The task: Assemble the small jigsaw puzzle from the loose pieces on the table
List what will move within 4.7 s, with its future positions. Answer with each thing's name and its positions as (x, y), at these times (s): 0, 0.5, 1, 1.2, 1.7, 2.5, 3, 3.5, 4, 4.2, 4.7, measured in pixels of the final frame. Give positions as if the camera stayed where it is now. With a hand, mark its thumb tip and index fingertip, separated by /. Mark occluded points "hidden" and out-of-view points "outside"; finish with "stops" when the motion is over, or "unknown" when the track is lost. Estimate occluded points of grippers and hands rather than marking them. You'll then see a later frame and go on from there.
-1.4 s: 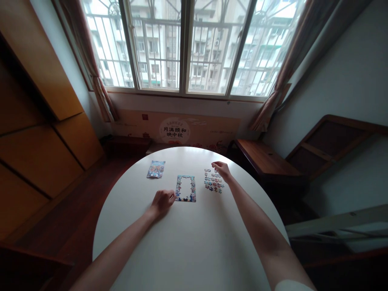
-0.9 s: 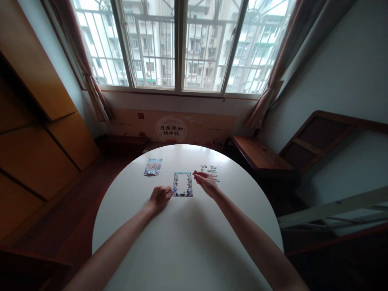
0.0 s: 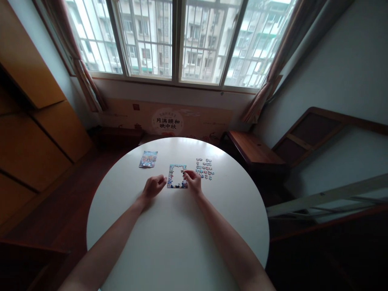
small jigsaw piece: (183, 171) (177, 175) (177, 177) (172, 182) stops
left hand: (165, 178)/(161, 186) (172, 181)/(173, 178) (173, 181)/(169, 184) (174, 183)/(170, 185) (173, 181)/(172, 180) (170, 184)/(170, 183) (170, 185)/(171, 184) (170, 185)/(170, 184) (171, 186)/(166, 190) (171, 186)/(167, 190) (168, 185)/(171, 185)
right hand: (184, 173)/(184, 172) (179, 176)/(179, 176) (177, 179)/(174, 178) (177, 180)/(173, 176) (175, 181)/(171, 180) (177, 181)/(174, 182) (176, 183)/(173, 183) (176, 183)/(173, 183) (176, 183)/(173, 181) (178, 183)/(173, 183) (181, 181)/(177, 182)

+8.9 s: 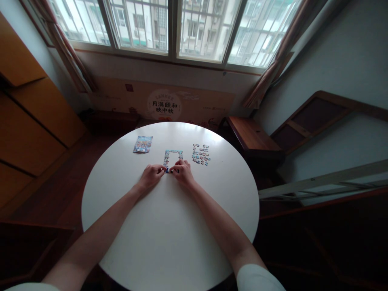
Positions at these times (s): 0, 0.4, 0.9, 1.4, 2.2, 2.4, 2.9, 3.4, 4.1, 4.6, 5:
right hand: (173, 170)/(169, 170) (175, 168)/(170, 168) (173, 169)/(169, 170) (173, 170)/(168, 171) (181, 165)/(174, 164) (182, 165)/(175, 164) (180, 166)/(174, 167) (178, 166)/(174, 167) (178, 166)/(174, 168) (178, 166)/(174, 168) (181, 163)/(176, 163)

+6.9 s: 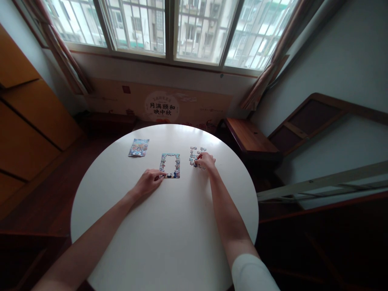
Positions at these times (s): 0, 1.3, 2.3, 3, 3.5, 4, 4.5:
small blue jigsaw piece: (196, 160) (196, 160) (194, 159) (170, 170) stops
right hand: (196, 163)/(197, 160) (196, 162)/(197, 160) (194, 159)/(195, 159) (171, 171)/(169, 171) stops

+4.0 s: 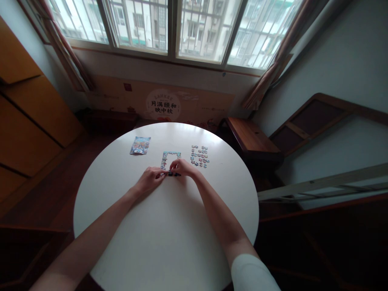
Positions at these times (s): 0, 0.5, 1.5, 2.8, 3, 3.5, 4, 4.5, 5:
left hand: (164, 175)/(168, 174) (165, 176)/(169, 174) (162, 173)/(164, 173) (161, 171)/(161, 168) stops
right hand: (172, 172)/(170, 171) (172, 172)/(170, 171) (179, 171)/(177, 170) (167, 190)/(172, 189) (167, 189)/(172, 189) (167, 188)/(172, 188) (167, 188)/(171, 188) (194, 166)/(193, 165) (198, 166)/(198, 164)

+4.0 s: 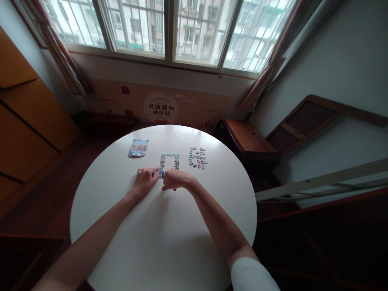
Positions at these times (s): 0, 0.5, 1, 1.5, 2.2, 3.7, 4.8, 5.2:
small dark jigsaw piece: (195, 166) (195, 166) (195, 166) (194, 167) (194, 167) (174, 167) stops
right hand: (165, 190)/(169, 191) (192, 168)/(191, 167) (196, 168)/(196, 166) (196, 168)/(196, 166) (195, 169)/(195, 167) (175, 167)/(174, 165) stops

